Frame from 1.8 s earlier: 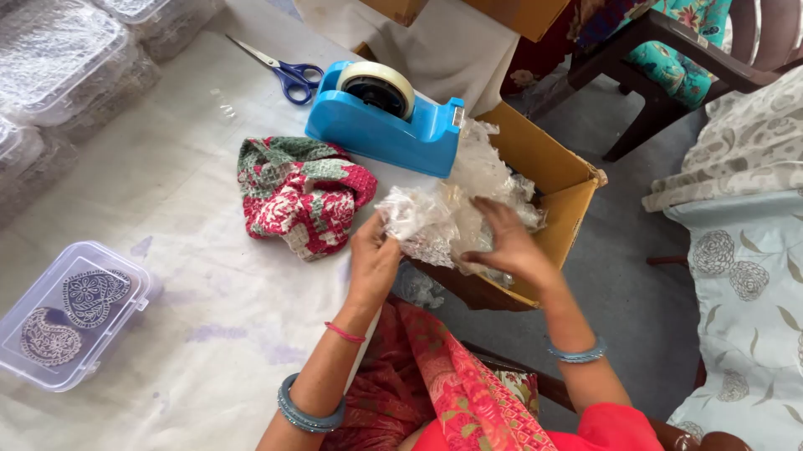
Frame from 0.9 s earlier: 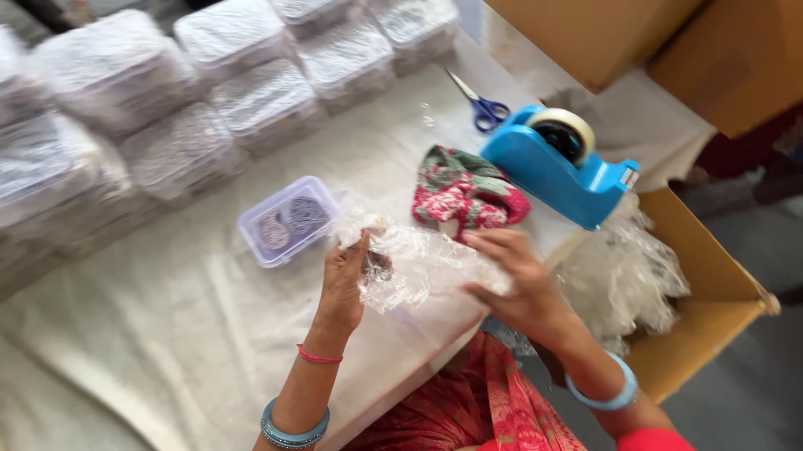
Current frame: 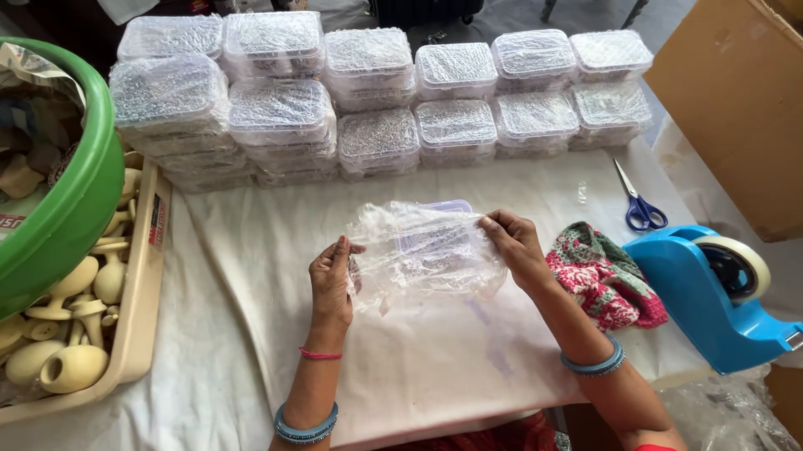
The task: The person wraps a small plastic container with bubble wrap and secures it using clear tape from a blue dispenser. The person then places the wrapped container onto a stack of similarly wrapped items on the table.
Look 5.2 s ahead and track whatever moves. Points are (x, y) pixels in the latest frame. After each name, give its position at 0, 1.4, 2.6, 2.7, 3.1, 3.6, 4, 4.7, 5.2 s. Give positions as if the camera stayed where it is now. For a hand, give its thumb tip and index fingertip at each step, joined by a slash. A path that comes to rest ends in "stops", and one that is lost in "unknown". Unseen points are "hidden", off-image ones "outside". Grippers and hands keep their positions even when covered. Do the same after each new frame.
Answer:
bubble wrap sheet: (424, 253) (442, 230) (437, 256) (435, 252) (434, 248) (436, 244) (432, 235) (435, 223) (431, 223)
left hand: (344, 241)/(358, 251) (429, 231)/(448, 227) (399, 234)/(393, 229) (391, 230)/(386, 230) (387, 229)/(390, 235) (350, 220)/(355, 226) (364, 226)/(362, 222) (418, 234)/(381, 247) (375, 235)/(372, 247)
right hand: (484, 221)/(477, 227) (477, 241)/(502, 197) (510, 204)/(505, 200) (511, 203)/(507, 191) (481, 226)/(475, 218) (502, 215)/(504, 221) (481, 235)/(483, 229) (435, 262)/(424, 239) (437, 262)/(425, 240)

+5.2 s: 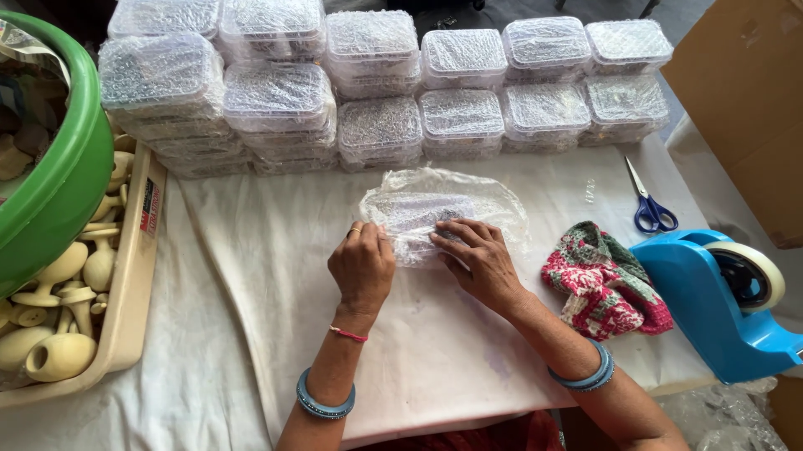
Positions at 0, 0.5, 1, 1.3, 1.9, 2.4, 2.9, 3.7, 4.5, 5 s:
bubble wrap sheet: (439, 217) (434, 225) (441, 230) (451, 232) (461, 256) (465, 255) (453, 252) (477, 268) (437, 253) (451, 254)
left hand: (381, 227)/(377, 239) (345, 242)/(346, 245) (388, 214)/(365, 196) (408, 213)/(404, 204) (430, 248)/(430, 213) (415, 240)/(419, 225) (421, 229)/(424, 228) (437, 261)/(435, 259) (395, 226)/(401, 225) (398, 223)/(391, 234)
right hand: (443, 257)/(432, 235) (448, 253)/(441, 242) (470, 273)/(471, 270) (474, 236)/(484, 217) (501, 221)/(499, 212) (517, 204)/(515, 211) (479, 225)/(480, 213) (503, 208)/(508, 210) (460, 258)/(472, 223) (515, 203)/(510, 213)

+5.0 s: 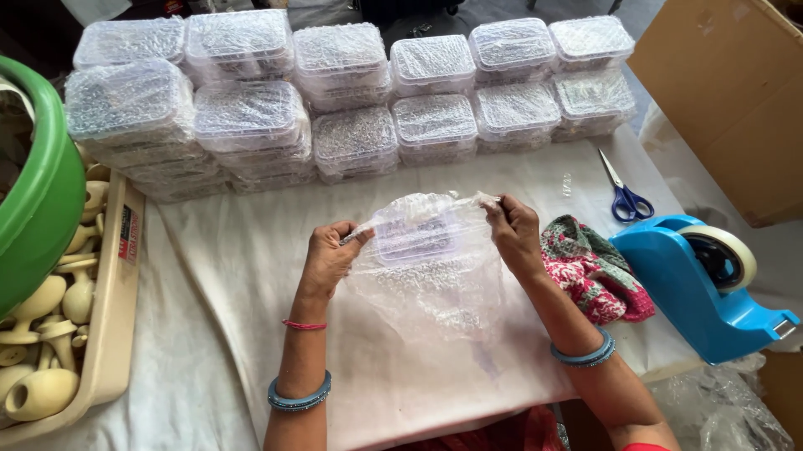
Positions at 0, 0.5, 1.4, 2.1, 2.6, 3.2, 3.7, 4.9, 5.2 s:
bubble wrap sheet: (429, 257) (419, 249) (417, 254) (415, 255) (418, 253) (422, 249) (418, 238) (411, 224) (410, 223)
left hand: (374, 230)/(369, 241) (358, 221)/(359, 225) (425, 239)/(408, 201) (411, 266)/(380, 195) (385, 223)/(366, 193) (394, 235)/(379, 202) (352, 219)/(325, 206) (376, 233)/(373, 240) (380, 238)/(374, 239)
right hand: (488, 201)/(484, 211) (496, 198)/(500, 199) (431, 255)/(438, 198) (423, 255)/(428, 203) (435, 281)/(440, 198) (451, 242)/(458, 195) (495, 196)/(489, 198) (425, 270)/(435, 250) (447, 231)/(453, 231)

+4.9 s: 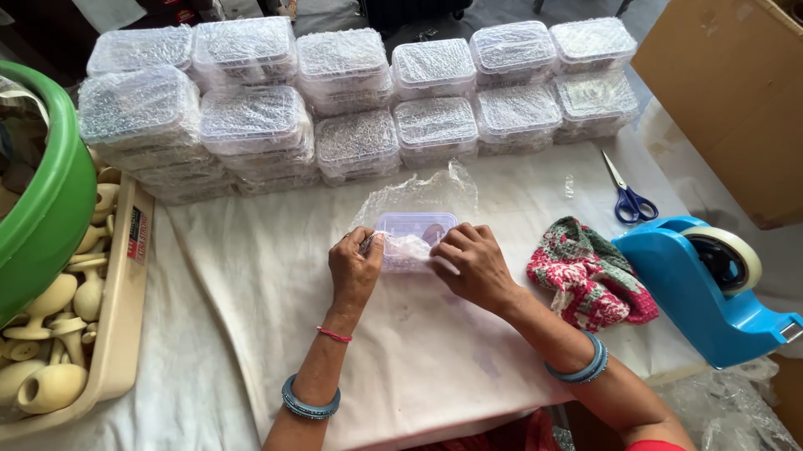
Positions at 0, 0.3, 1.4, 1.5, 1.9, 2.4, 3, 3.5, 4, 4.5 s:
left hand: (379, 235)/(376, 242) (383, 239)/(377, 241) (443, 268)/(435, 234) (434, 260)/(427, 226) (434, 258)/(425, 226) (437, 255)/(425, 225) (437, 257)/(422, 228) (437, 268)/(421, 239) (432, 264)/(414, 228) (434, 267)/(416, 232)
right hand: (428, 271)/(437, 252) (449, 233)/(456, 232) (465, 216)/(468, 217) (469, 214)/(476, 215) (443, 239)/(437, 215) (448, 199)/(438, 176) (420, 195)/(415, 192) (435, 235)/(422, 228) (479, 210)/(469, 200) (483, 231)/(460, 210)

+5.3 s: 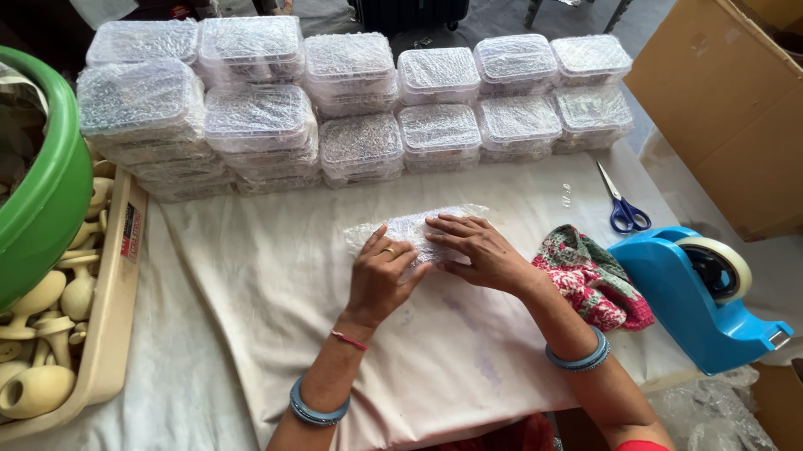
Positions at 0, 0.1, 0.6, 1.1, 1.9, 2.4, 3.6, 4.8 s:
left hand: (427, 266)/(418, 252) (403, 248)/(395, 247) (384, 256)/(352, 203) (310, 238)/(311, 230) (391, 240)/(394, 233) (431, 270)/(418, 229) (433, 267)/(429, 239) (431, 269)/(427, 244)
right hand: (441, 266)/(428, 234) (443, 267)/(427, 235) (441, 266)/(426, 235) (440, 266)/(424, 234) (444, 268)/(429, 236) (443, 268)/(430, 237) (487, 249)/(480, 228) (787, 313)/(782, 317)

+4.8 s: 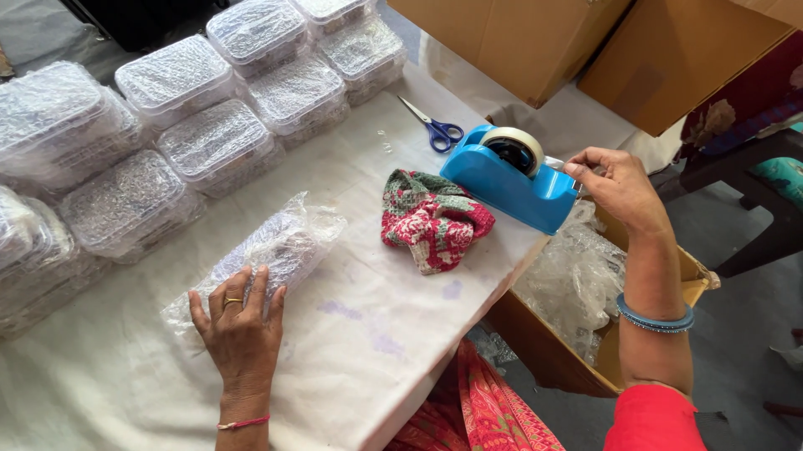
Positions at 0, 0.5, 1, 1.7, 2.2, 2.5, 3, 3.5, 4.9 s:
small clear lilac plastic container: (257, 264) (260, 259) (253, 269) (242, 275) (245, 272) (252, 267) (254, 270) (256, 263) (258, 270)
bubble wrap sheet: (257, 266) (259, 262) (252, 271) (239, 276) (242, 274) (250, 269) (253, 270) (254, 265) (254, 274)
strip of clear tape: (556, 163) (583, 188) (563, 189) (264, 245) (267, 251) hidden hidden hidden hidden
left hand: (283, 293)/(265, 271) (281, 292)/(263, 272) (278, 292)/(256, 271) (279, 287)/(258, 268) (281, 284)/(259, 268) (283, 285)/(261, 266) (282, 294)/(259, 274) (292, 250)/(269, 228) (315, 245)/(292, 219)
right hand: (569, 167)/(570, 170) (593, 189)/(591, 191) (544, 193)/(547, 188) (254, 241)/(271, 232) (263, 247)/(279, 222) (301, 234)/(310, 213) (311, 189)/(308, 170) (334, 199)/(321, 181) (312, 231)/(308, 222)

